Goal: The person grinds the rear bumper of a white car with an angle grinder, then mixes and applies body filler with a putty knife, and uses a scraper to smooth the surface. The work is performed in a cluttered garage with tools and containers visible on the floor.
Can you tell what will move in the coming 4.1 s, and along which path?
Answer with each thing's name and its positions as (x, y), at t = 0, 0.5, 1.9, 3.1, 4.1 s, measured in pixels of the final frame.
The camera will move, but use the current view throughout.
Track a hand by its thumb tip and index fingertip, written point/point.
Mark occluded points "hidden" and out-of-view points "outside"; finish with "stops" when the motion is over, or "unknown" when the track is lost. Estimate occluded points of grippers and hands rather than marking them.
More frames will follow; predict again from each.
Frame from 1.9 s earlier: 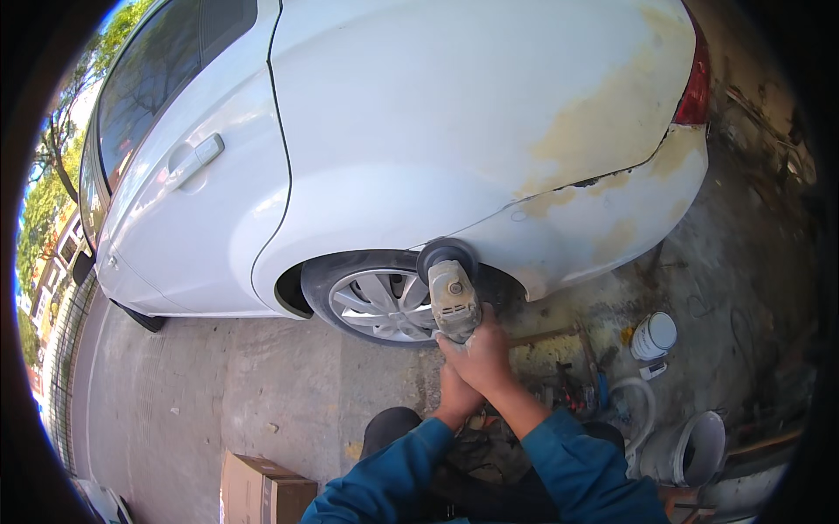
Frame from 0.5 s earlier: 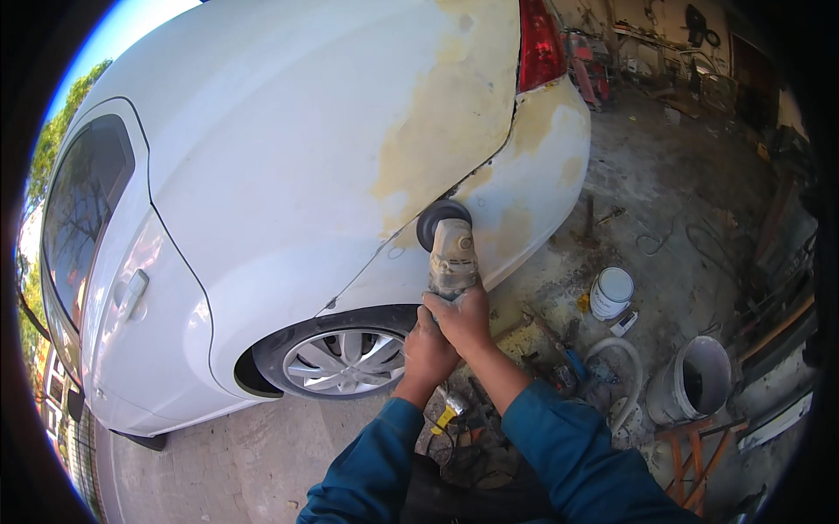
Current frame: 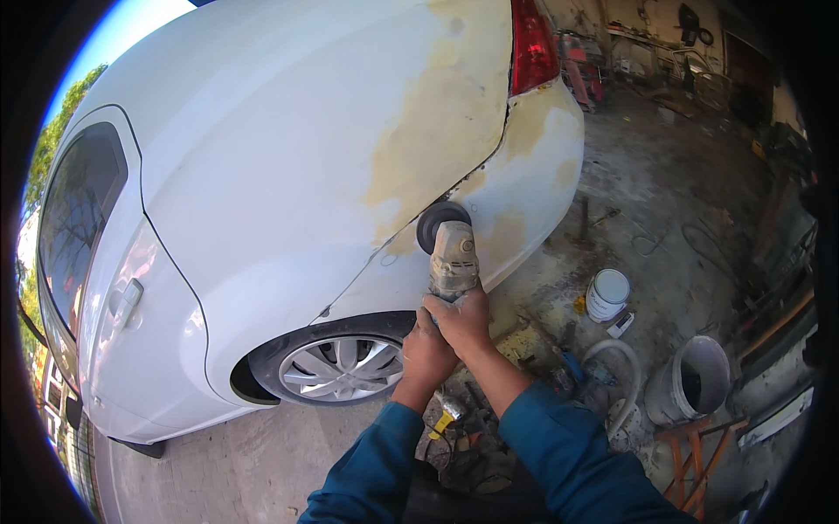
dusty angle grinder: (454, 265) (460, 257) (486, 233) (492, 225) (500, 220)
left hand: (462, 331)/(429, 305) (463, 324)/(432, 303) (478, 309)/(448, 287) (482, 301)/(451, 279) (491, 296)/(458, 274)
right hand: (428, 296)/(448, 275) (433, 288)/(451, 267) (454, 261)/(467, 246) (461, 250)/(473, 236) (469, 246)/(481, 232)

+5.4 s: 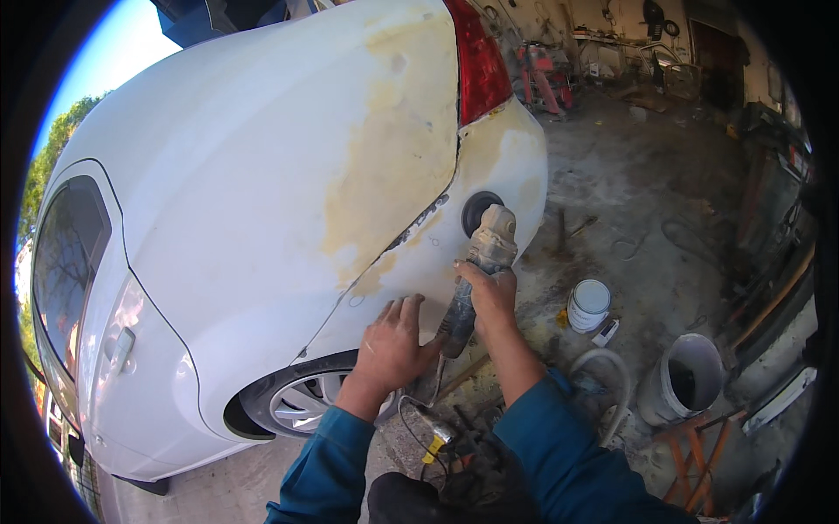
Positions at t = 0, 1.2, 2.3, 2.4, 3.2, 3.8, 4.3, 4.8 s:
dusty angle grinder: (489, 253) (505, 195) (505, 194) (504, 194) (510, 189) (515, 183) (510, 187) (504, 196)
left hand: (438, 336)/(415, 301) (168, 201)/(149, 170) unknown
right hand: (459, 264)/(468, 258) (483, 212)/(488, 208) (485, 213)/(491, 209) (484, 213)/(491, 209) (489, 207)/(495, 204) (490, 201)/(495, 197) (488, 204)/(493, 199) (480, 217)/(483, 213)

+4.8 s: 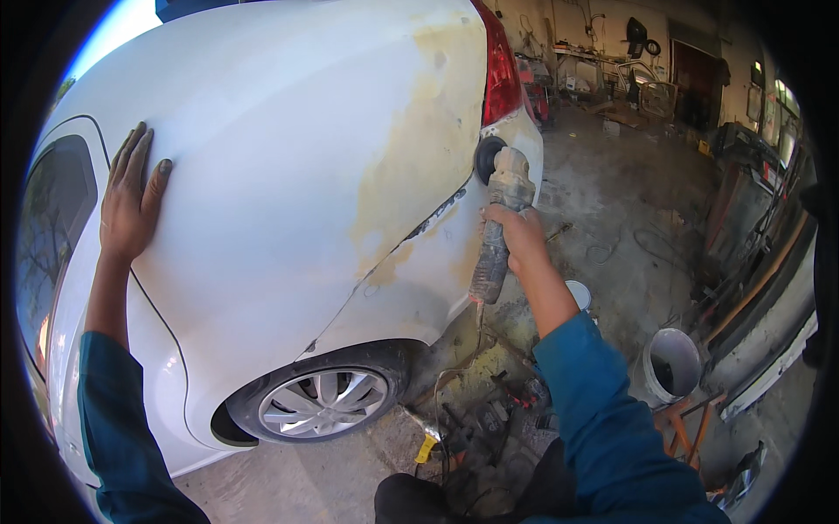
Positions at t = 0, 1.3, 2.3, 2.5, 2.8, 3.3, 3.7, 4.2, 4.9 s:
dusty angle grinder: (509, 195) (500, 201) (477, 251) (459, 273) (418, 335) (403, 353) (364, 380) (483, 266) (499, 219)
right hand: (486, 213)/(487, 210) (477, 215)/(481, 214) (448, 274)/(455, 263) (432, 294)/(438, 280) (397, 359)/(404, 333) (386, 382)/(398, 352) (366, 408)/(381, 375) (457, 286)/(468, 269) (476, 237)/(480, 230)

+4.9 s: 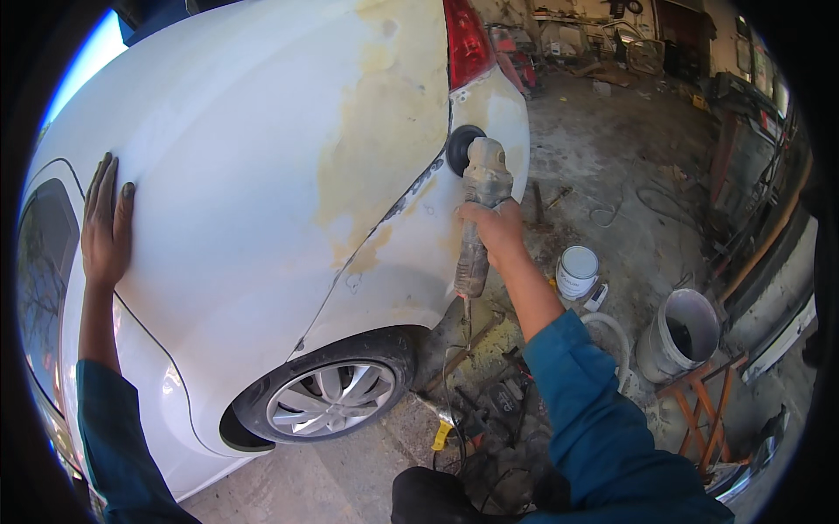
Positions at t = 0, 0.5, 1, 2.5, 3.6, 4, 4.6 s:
dusty angle grinder: (485, 187) (492, 175) (483, 165) (454, 212) (468, 218) (469, 213) (446, 252)
right hand: (462, 209)/(467, 201) (466, 193)/(468, 190) (463, 184)/(466, 180) (432, 234)/(436, 225) (445, 235)/(448, 231) (447, 234)/(450, 228) (422, 277)/(428, 259)

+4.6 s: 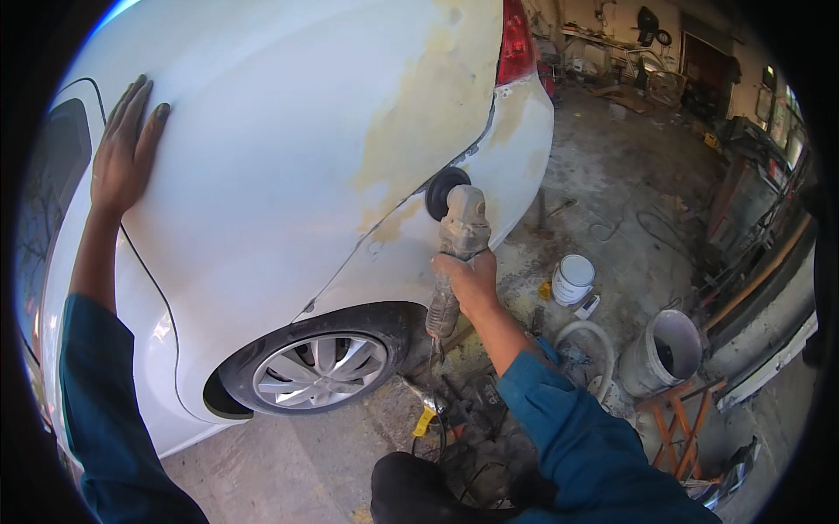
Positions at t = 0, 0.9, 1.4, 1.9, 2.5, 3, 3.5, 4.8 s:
dusty angle grinder: (463, 236) (551, 225) (559, 165) (540, 128) (555, 128) (551, 127) (533, 136) (545, 183)
right hand: (436, 256)/(443, 240) (531, 235)/(533, 233) (536, 177)/(540, 176) (522, 140)/(524, 140) (532, 134)/(533, 136) (531, 134)/(532, 137) (511, 148)/(513, 149) (525, 197)/(527, 195)

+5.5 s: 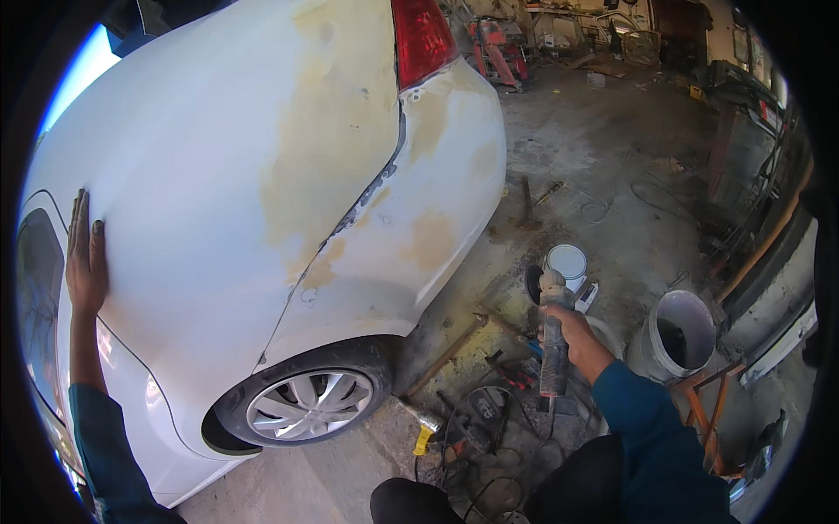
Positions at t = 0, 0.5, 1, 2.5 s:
dusty angle grinder: (556, 304) (568, 352) (654, 403) (625, 406)
left hand: (93, 229)/(82, 199) (101, 266)/(83, 220) outside (328, 8)/(348, 4)
right hand: (541, 307)/(540, 313) (565, 339)/(555, 353) (659, 380)/(641, 403) (619, 404)/(609, 418)

